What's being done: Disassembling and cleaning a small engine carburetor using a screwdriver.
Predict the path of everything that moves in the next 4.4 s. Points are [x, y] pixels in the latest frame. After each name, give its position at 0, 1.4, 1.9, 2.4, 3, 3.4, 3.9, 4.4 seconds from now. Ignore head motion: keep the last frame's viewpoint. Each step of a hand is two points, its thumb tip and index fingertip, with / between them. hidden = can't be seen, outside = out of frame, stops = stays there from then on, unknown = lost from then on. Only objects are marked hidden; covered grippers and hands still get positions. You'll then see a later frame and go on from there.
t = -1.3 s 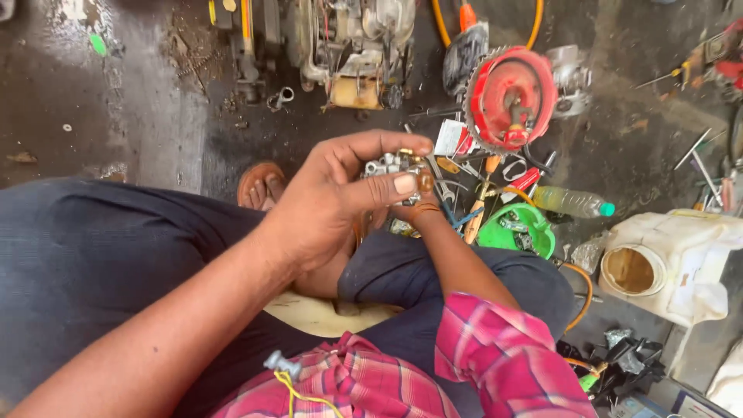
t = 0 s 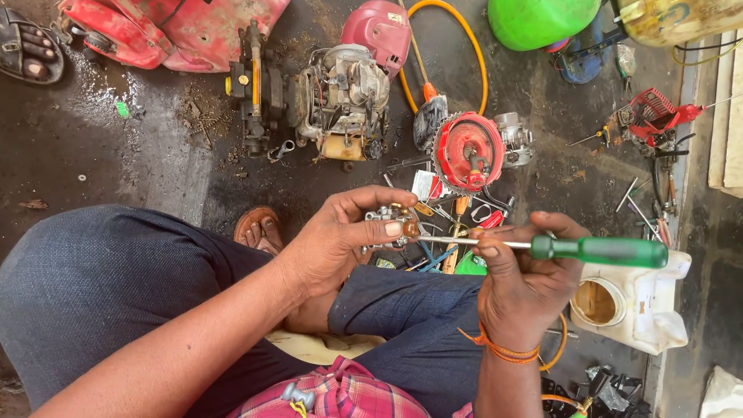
small metal carburetor: [391, 225] [393, 228] [397, 239] stops
green-handled screwdriver: [543, 246] [535, 228] [542, 232] [545, 232] [540, 229] [533, 220] [537, 227] [533, 220]
left hand: [397, 231]/[412, 202] [401, 227]/[411, 213] [404, 239]/[416, 224] [405, 239]/[418, 224] [404, 237]/[415, 222] [404, 237]/[414, 224] [405, 239]/[416, 225] [406, 241]/[418, 206]
right hand: [490, 239]/[539, 215] [481, 230]/[514, 188] [489, 230]/[532, 201] [494, 231]/[537, 200] [487, 227]/[531, 196] [481, 225]/[528, 189] [482, 224]/[532, 200] [481, 224]/[526, 183]

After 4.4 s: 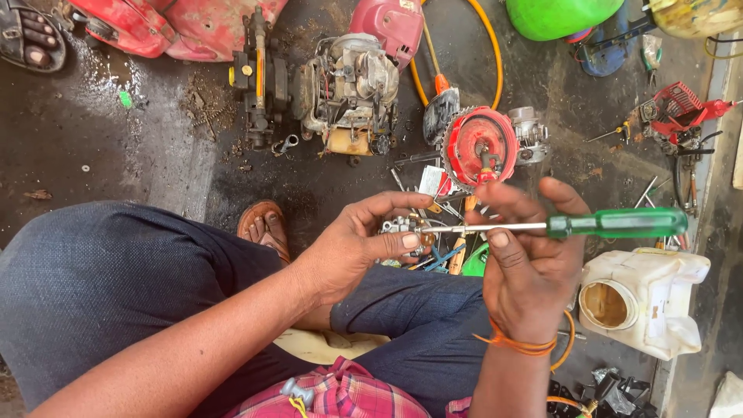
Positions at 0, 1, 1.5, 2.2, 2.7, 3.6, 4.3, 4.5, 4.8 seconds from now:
green-handled screwdriver: [554, 226] [537, 201] [549, 223] [545, 214] [566, 228] [548, 220] stops
left hand: [416, 242]/[430, 205] [409, 229]/[419, 205] [408, 233]/[421, 209] [410, 239]/[422, 214] [403, 238]/[416, 212] [406, 242]/[419, 217] stops
right hand: [497, 229]/[548, 187] [453, 210]/[461, 201] [466, 221]/[482, 200] [456, 219]/[477, 208] [469, 224]/[499, 206] [461, 221]/[489, 203] [469, 225]/[488, 202] [467, 221]/[486, 201] [463, 222]/[487, 200]

